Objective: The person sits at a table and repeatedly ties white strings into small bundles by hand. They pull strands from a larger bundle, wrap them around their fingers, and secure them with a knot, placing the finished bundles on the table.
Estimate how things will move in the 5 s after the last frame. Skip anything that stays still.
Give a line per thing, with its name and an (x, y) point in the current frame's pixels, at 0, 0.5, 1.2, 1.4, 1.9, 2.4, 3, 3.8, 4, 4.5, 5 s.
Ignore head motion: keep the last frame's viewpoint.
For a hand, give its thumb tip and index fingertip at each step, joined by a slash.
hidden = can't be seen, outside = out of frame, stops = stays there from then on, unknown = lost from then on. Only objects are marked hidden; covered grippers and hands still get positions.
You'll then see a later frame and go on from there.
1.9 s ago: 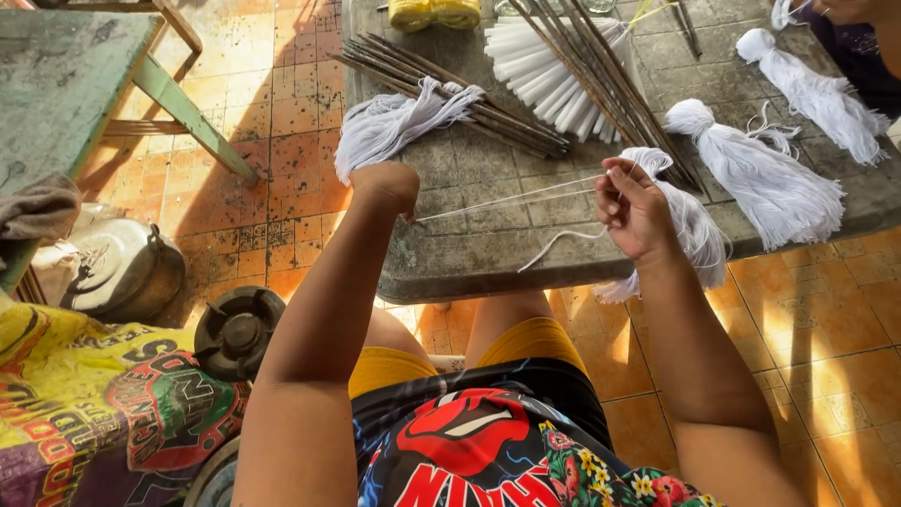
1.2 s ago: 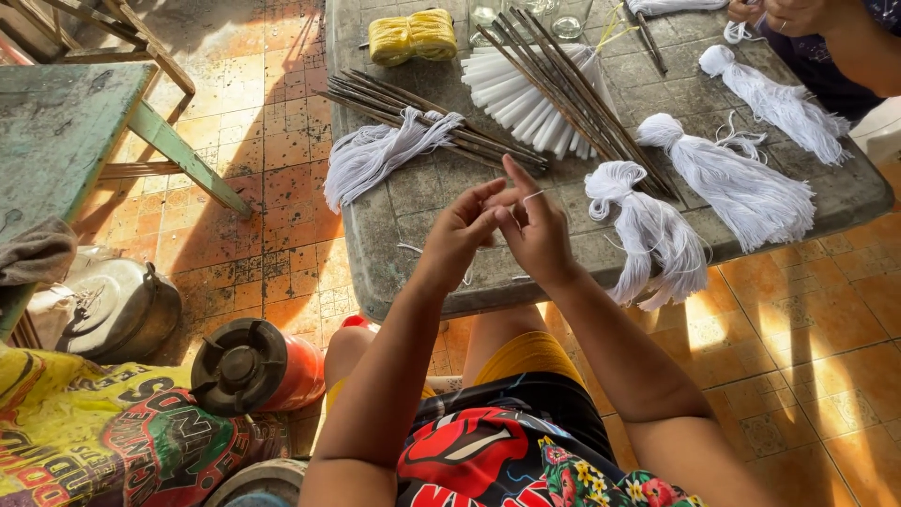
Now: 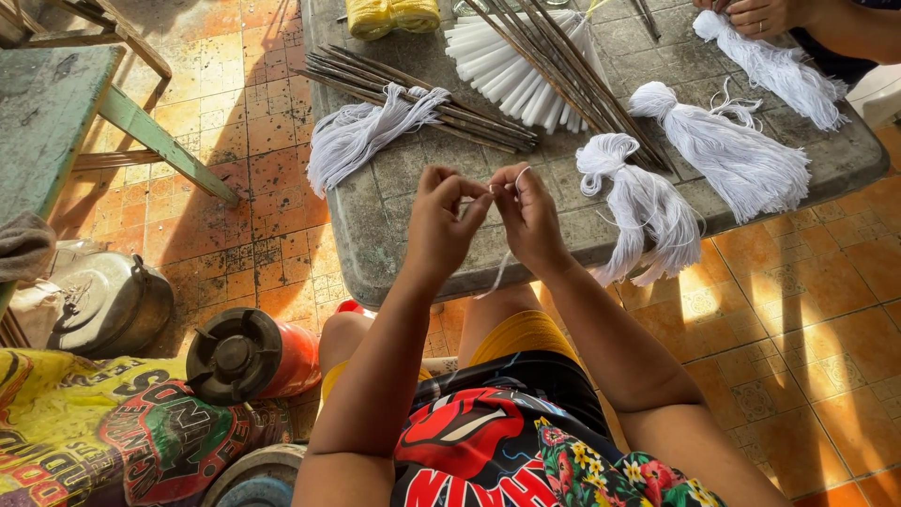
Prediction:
knotted bundle of white strings: (641, 206) (641, 206) (641, 206) (641, 206) (641, 206) (634, 212) (766, 151) (607, 204) (615, 204) (627, 207) (610, 204)
loose white string strands: (504, 186) (496, 188) (546, 190) (560, 203) (599, 230) (608, 230) (598, 212) (582, 186) (586, 188) (601, 180) (570, 193)
left hand: (488, 200)/(486, 197) (477, 189)/(476, 187) (509, 215)/(507, 221) (505, 217)/(504, 219) (466, 202)/(469, 202) (464, 205)/(468, 204) (464, 208)/(467, 207) (505, 223)/(506, 220) (531, 211)/(529, 211) (356, 162)/(370, 171) (446, 159)/(443, 165)
right hand: (493, 186)/(490, 186) (500, 181)/(496, 187) (519, 181)/(582, 105) (673, 123)/(656, 104) (596, 182)/(600, 177) (616, 175)/(623, 167) (792, 85)/(796, 68) (548, 210)/(553, 186) (548, 210)/(555, 187) (569, 197)/(580, 176) (474, 197)/(471, 172)

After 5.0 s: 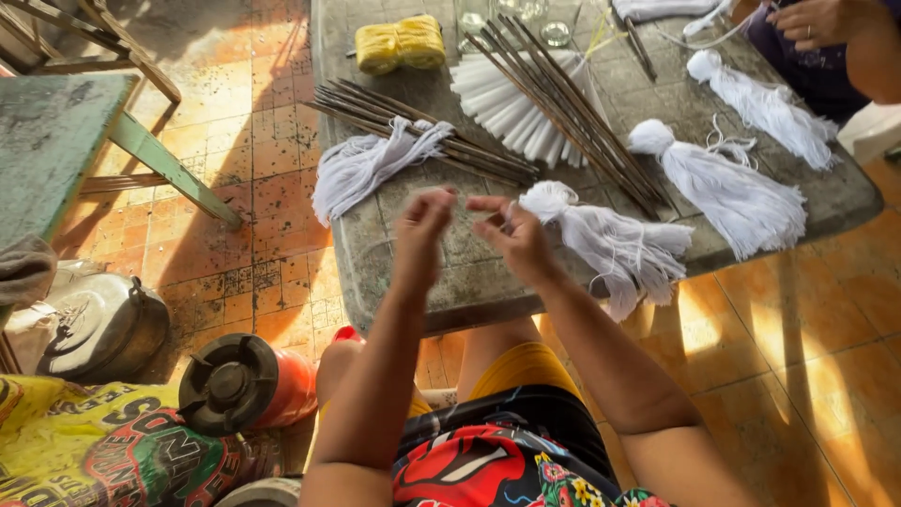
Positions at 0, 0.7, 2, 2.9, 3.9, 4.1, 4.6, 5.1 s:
loose white string strands: (567, 226) (526, 244) (553, 242) (481, 275) (491, 275) (487, 278) (551, 283) (579, 240)
left hand: (448, 192)/(446, 199) (325, 205)/(319, 197) (367, 224)/(358, 223) (471, 274)/(470, 268) (466, 271)/(466, 274) (479, 272)/(477, 269) (498, 268)/(498, 264) (453, 191)/(457, 193)
right hand: (475, 229)/(472, 205) (541, 179)/(538, 181) (565, 192)/(569, 196) (475, 271)/(477, 277) (478, 276)/(482, 270) (504, 260)/(500, 272) (644, 224)/(649, 191) (588, 215)/(585, 198)

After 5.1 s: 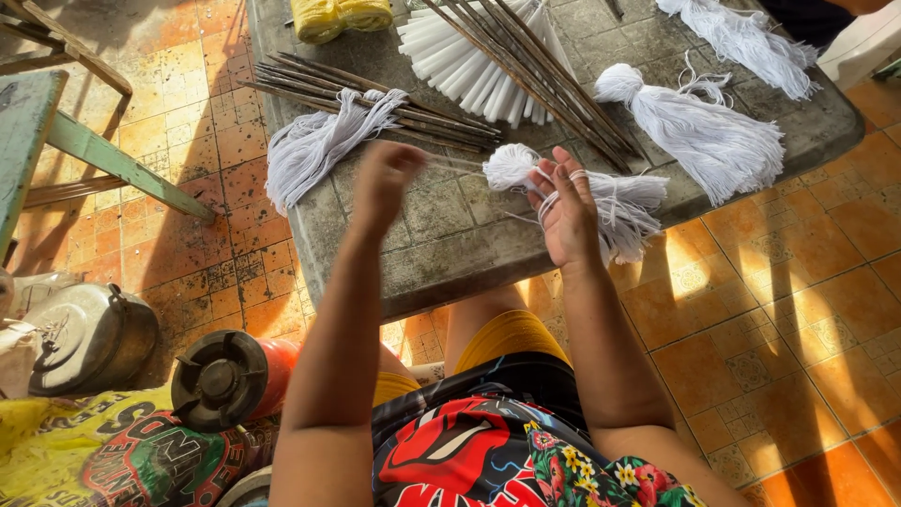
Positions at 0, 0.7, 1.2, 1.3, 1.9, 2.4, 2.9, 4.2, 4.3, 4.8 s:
knotted bundle of white strings: (598, 194) (575, 202) stops
loose white string strands: (556, 194) (480, 225) (509, 218) (509, 224) (509, 228) (515, 224) (478, 237) (476, 238) (479, 244) (461, 275)
left hand: (422, 157)/(426, 159) (442, 233)/(433, 241) (369, 219)/(369, 241) (335, 206)/(346, 225) (360, 220)/(356, 225) (357, 199)/(349, 197) (463, 222)/(469, 203) (439, 241)/(436, 243) (440, 244)/(439, 245) (461, 243)/(462, 238)
right hand: (562, 168)/(560, 150) (452, 236)/(448, 230) (527, 165)/(521, 177) (530, 164)/(523, 174) (534, 170)/(523, 174) (543, 174)/(535, 178) (448, 234)/(451, 236) (446, 238)/(450, 235) (450, 246)/(449, 236) (446, 319)/(437, 311)

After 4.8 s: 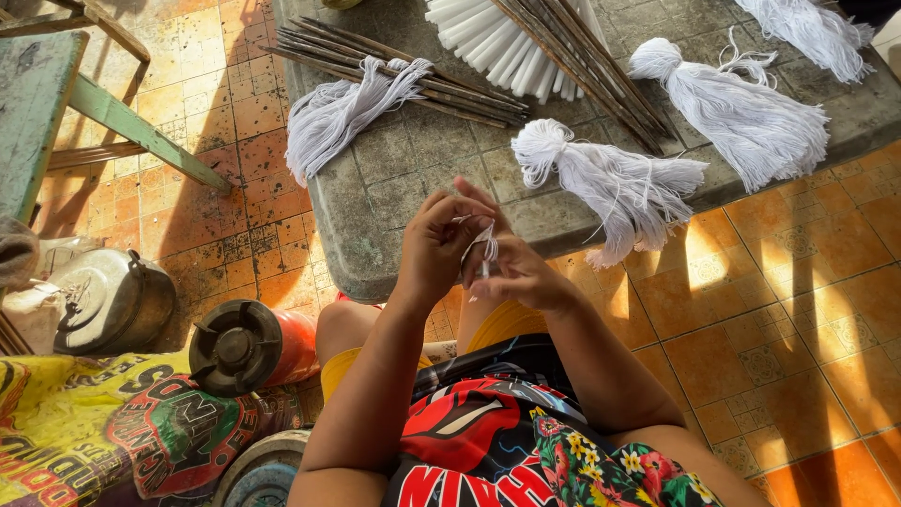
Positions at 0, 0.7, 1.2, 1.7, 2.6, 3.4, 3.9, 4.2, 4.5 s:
loose white string strands: (487, 249) (629, 183) (599, 173) (494, 193) (521, 212) (528, 220) (503, 164) (501, 178) (491, 209)
left hand: (487, 216)/(489, 212) (541, 187)/(533, 186) (305, 126)/(314, 127) (436, 189)/(437, 194) (356, 200)/(353, 200) (383, 193)/(378, 197) (392, 160)/(394, 145) (445, 168)/(456, 171) (429, 178)/(439, 187)
right hand: (471, 293)/(461, 285) (598, 171)/(598, 153) (573, 176)/(577, 154) (455, 204)/(451, 185) (549, 148)/(535, 157) (560, 163)/(553, 163) (471, 182)/(473, 181) (465, 163)/(466, 163) (463, 172)/(460, 168)

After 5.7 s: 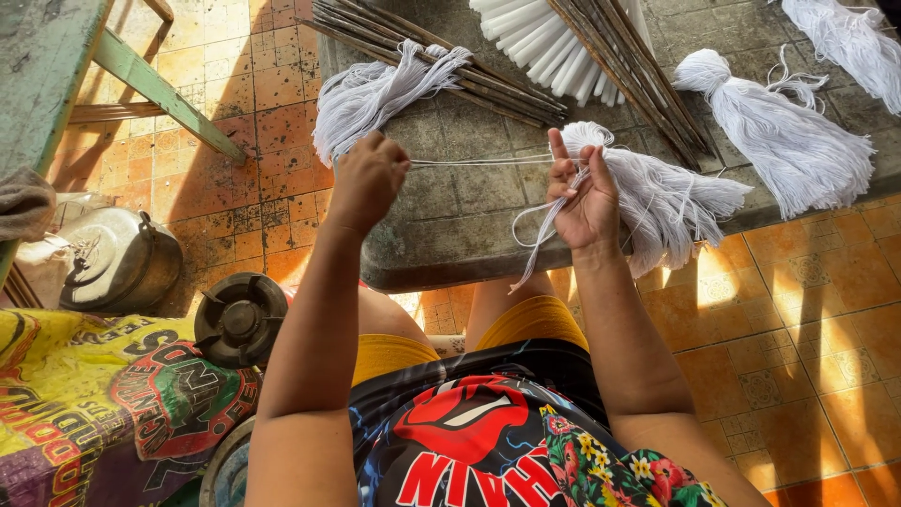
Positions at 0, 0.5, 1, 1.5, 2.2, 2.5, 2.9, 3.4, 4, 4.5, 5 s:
knotted bundle of white strings: (656, 193) (656, 193) (656, 193) (656, 193) (656, 193) (656, 193) (656, 193) (656, 193) (672, 198) (682, 203) (656, 197)
loose white string strands: (552, 211) (554, 202) (586, 205) (557, 210) (528, 238) (531, 238) (539, 234) (605, 234) (667, 198) (650, 189) (510, 178)
left hand: (406, 162)/(404, 171) (390, 157)/(384, 160) (376, 165)/(369, 167) (510, 217)/(510, 209) (499, 196)/(499, 191) (510, 209)/(507, 208) (516, 211)/(513, 205) (551, 215)/(553, 206) (580, 191)/(574, 187) (346, 118)/(361, 116) (467, 158)/(467, 163)
right hand: (598, 147)/(584, 149) (581, 149)/(570, 149) (583, 158)/(590, 160) (507, 207)/(507, 203) (518, 205)/(518, 202) (518, 206)/(519, 206) (557, 194)/(545, 206) (690, 181)/(667, 154) (649, 177)/(673, 151) (619, 180)/(649, 146) (464, 183)/(467, 158)

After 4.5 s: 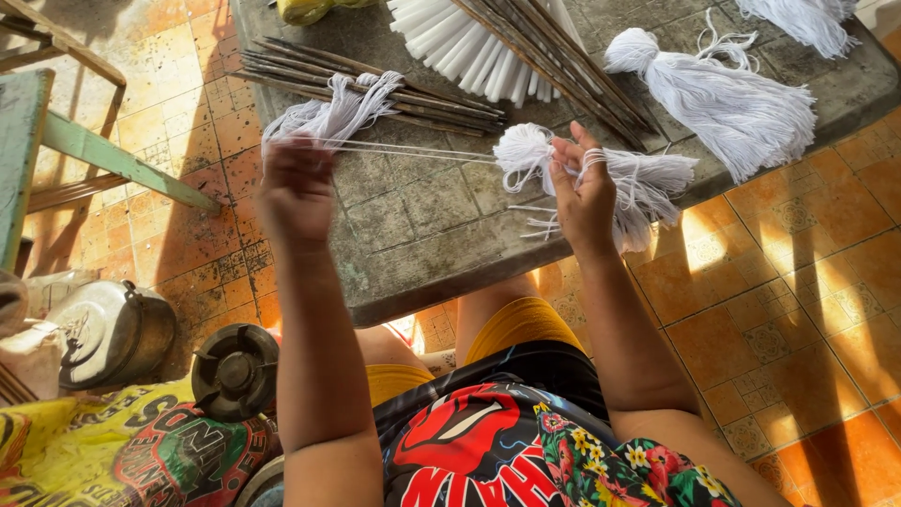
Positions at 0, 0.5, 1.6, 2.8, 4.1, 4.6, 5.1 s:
knotted bundle of white strings: (612, 176) (572, 177) stops
loose white string strands: (587, 166) (445, 182) (460, 188) (492, 213) (501, 201) (473, 221) (489, 210)
left hand: (276, 153)/(290, 149) (398, 171)/(400, 176) (408, 184)/(416, 193) (350, 184)/(351, 190) (447, 204)/(447, 201) (426, 201)/(425, 196) (440, 209)/(438, 209)
right hand: (556, 163)/(577, 125) (401, 196)/(401, 170) (463, 169)/(455, 175) (526, 149)/(505, 131) (462, 197)/(463, 194) (452, 201)/(451, 198) (452, 206)/(459, 203)

